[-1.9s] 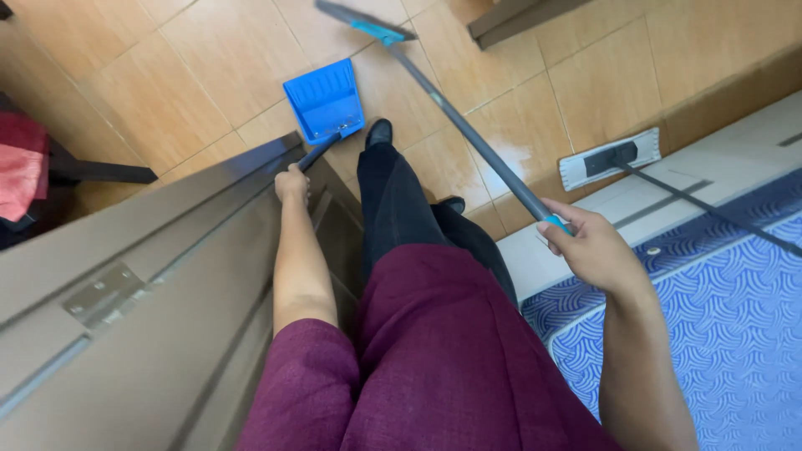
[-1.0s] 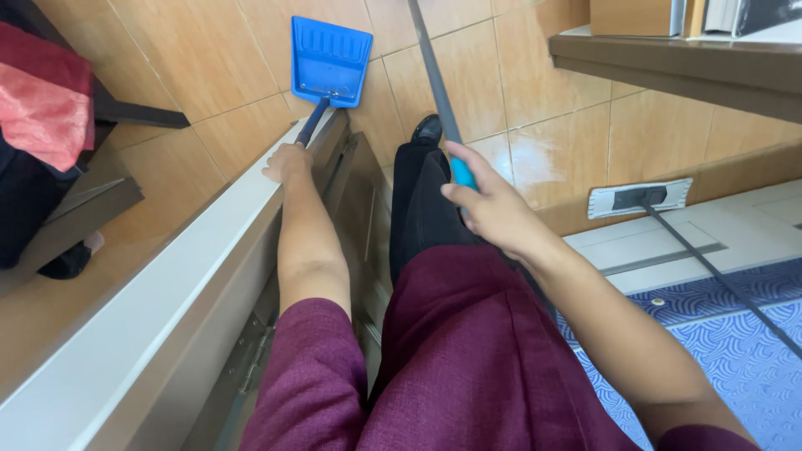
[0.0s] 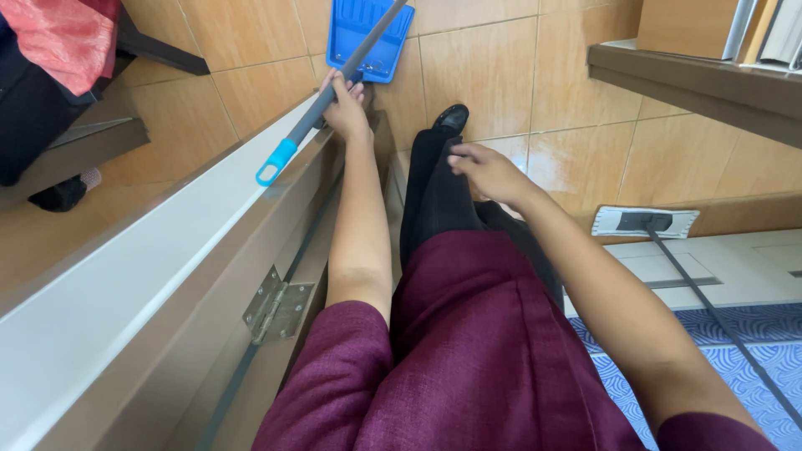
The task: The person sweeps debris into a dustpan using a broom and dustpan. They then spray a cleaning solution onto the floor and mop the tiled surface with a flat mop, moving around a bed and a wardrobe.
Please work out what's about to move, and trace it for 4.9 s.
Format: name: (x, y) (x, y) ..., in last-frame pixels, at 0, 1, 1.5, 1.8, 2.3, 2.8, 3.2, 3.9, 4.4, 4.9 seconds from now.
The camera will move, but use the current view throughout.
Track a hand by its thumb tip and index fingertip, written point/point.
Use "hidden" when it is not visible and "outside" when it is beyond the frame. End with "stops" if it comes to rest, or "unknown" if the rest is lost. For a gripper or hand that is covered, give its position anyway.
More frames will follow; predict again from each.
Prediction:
grey and turquoise broom: (361, 53) (319, 75) (291, 76) (292, 76) (298, 76) (298, 76) (298, 76) (298, 76) hidden hidden
left hand: (336, 74)/(334, 68) (306, 99)/(306, 97) (263, 92)/(276, 93) (282, 73)/(289, 93) (476, 136)/(463, 130) (555, 208)/(548, 189) (591, 303)/(598, 282) (763, 297)/(772, 280) outside outside
right hand: (452, 159)/(449, 149) (485, 165)/(484, 158) (483, 164)/(484, 158) (484, 164)/(484, 158) (502, 166)/(500, 160) (567, 246)/(559, 236) (576, 326)/(568, 314) (759, 322)/(745, 306) outside outside

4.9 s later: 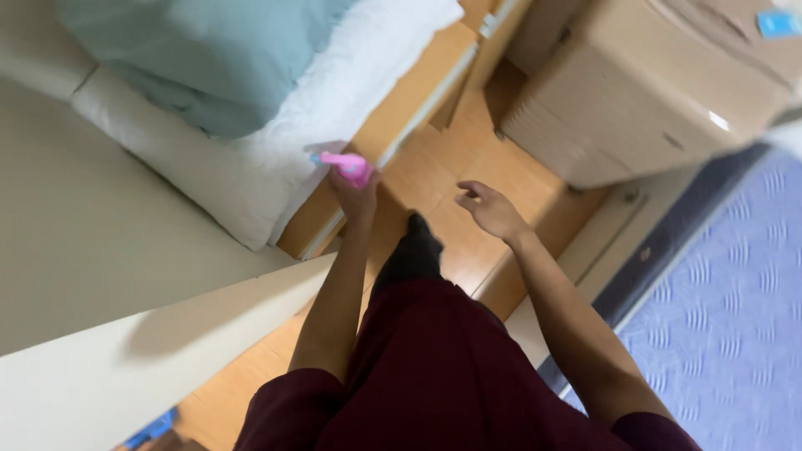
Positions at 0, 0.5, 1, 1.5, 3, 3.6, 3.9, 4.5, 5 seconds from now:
pink spray bottle: (351, 168) (378, 157) (502, 124) (573, 133) (511, 259) (558, 336) (551, 355) (538, 357) (538, 331)
flat mop with grey handle: (503, 398) (503, 398) (503, 398) (503, 398) (503, 398) outside (534, 434) (514, 332) (500, 296)
left hand: (380, 169)/(334, 157) (397, 155)/(362, 158) (507, 100)/(483, 143) (584, 118)/(561, 150) (554, 314)/(557, 329) outside outside (593, 444)/(600, 443) (588, 384)/(594, 395)
right hand: (460, 197)/(463, 187) (405, 165)/(382, 132) (492, 155)/(462, 175) (556, 167)/(548, 163) (501, 297)/(492, 297) (545, 372)/(537, 369) (532, 389)/(525, 386) (525, 392)/(518, 388) (523, 367)/(519, 364)

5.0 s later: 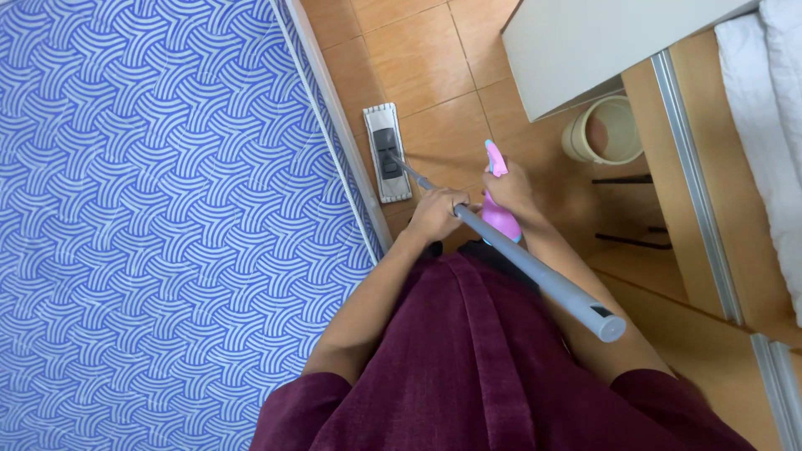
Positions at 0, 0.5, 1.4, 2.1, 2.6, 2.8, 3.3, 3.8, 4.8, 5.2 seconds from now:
pink spray bottle: (499, 207) (566, 203) (794, 212) stops
flat mop with grey handle: (461, 210) (527, 232) (618, 265) (676, 255) (599, 230) (623, 198) (688, 79) (669, 85) (673, 68) (744, 57)
left hand: (480, 212)/(458, 214) (511, 231)/(489, 231) (553, 247)/(548, 243) (613, 279)/(620, 278) (534, 238)/(523, 237) (579, 221)/(572, 221) (648, 144)/(633, 132) (549, 153)/(530, 159) (538, 158)/(522, 161) (627, 117)/(607, 121)
right hand: (487, 172)/(487, 171) (586, 190)/(613, 172) (796, 237)/outside (707, 379)/(701, 351) (614, 314)/(603, 280) (681, 301)/(672, 270) outside (781, 172)/(780, 175) (780, 165)/(780, 181) (761, 185)/(778, 197)

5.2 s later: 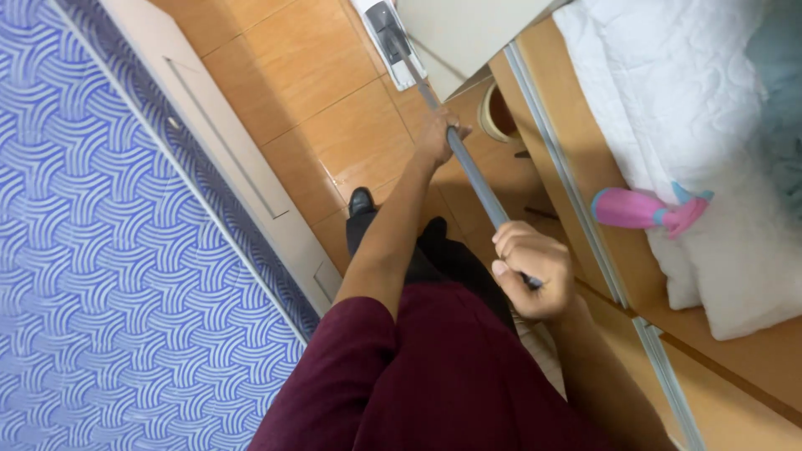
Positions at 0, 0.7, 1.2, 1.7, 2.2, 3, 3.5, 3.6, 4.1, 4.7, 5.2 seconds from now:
flat mop with grey handle: (449, 132) (463, 163) (448, 171) (423, 196) (377, 162) (264, 66) outside outside outside outside outside
left hand: (470, 128)/(452, 134) (469, 177)/(461, 173) (448, 164)/(440, 166) (429, 204)/(434, 192) (407, 163)/(404, 158) (326, 92)/(322, 90) (294, 1)/outside (267, 6)/(265, 2) outside outside outside
right hand: (500, 260)/(512, 273) (545, 302)/(546, 315) (544, 300)/(557, 315) (572, 300)/(578, 318) (446, 291)/(459, 305) (270, 114)/(289, 136) outside outside outside outside outside

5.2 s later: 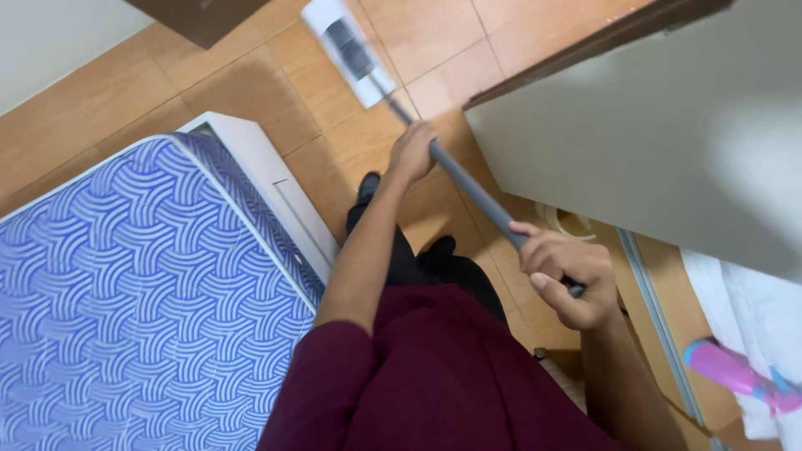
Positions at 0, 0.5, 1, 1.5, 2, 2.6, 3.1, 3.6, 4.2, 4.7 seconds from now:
flat mop with grey handle: (429, 143) (391, 108) (374, 50) (456, 62) (450, 164) (510, 188) (554, 202) (527, 215) (424, 214) (451, 181)
left hand: (433, 144)/(434, 143) (409, 119)/(403, 122) (403, 77)/(393, 79) (474, 81)/(463, 85) (452, 167)/(444, 170) (498, 185)/(488, 187) (542, 195)/(536, 197) (515, 199)/(512, 202) (414, 209)/(415, 209) (453, 209)/(460, 207)
right hand: (538, 274)/(550, 291) (507, 203)/(525, 223) (442, 164)/(460, 182) (524, 184)/(538, 199) (535, 322)/(558, 333) (592, 358)/(617, 370) (610, 368)/(635, 384) (618, 385)/(643, 400) (538, 358)/(557, 371) (574, 324)/(577, 307)

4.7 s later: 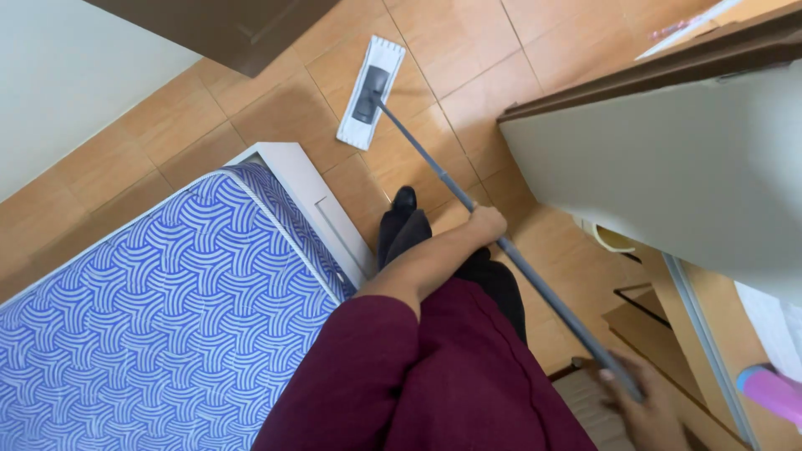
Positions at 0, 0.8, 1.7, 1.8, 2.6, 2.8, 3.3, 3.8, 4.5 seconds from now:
flat mop with grey handle: (482, 219) (411, 144) (446, 212) (435, 207) (396, 263) (446, 319) (463, 374) (402, 306) (514, 435)
left hand: (485, 241)/(491, 238) (441, 202)/(437, 185) (478, 273)/(483, 244) (463, 265)/(471, 242) (431, 299)/(434, 286) (497, 369)/(500, 354) (512, 425)/(511, 404) (417, 324)/(418, 300) outside/(557, 449)
right hand: (607, 372)/(610, 353) (465, 276)/(463, 258) (496, 309)/(490, 286) (480, 305)/(480, 283) (448, 357)/(447, 327) (527, 422)/(519, 397) outside (432, 374)/(429, 346) outside

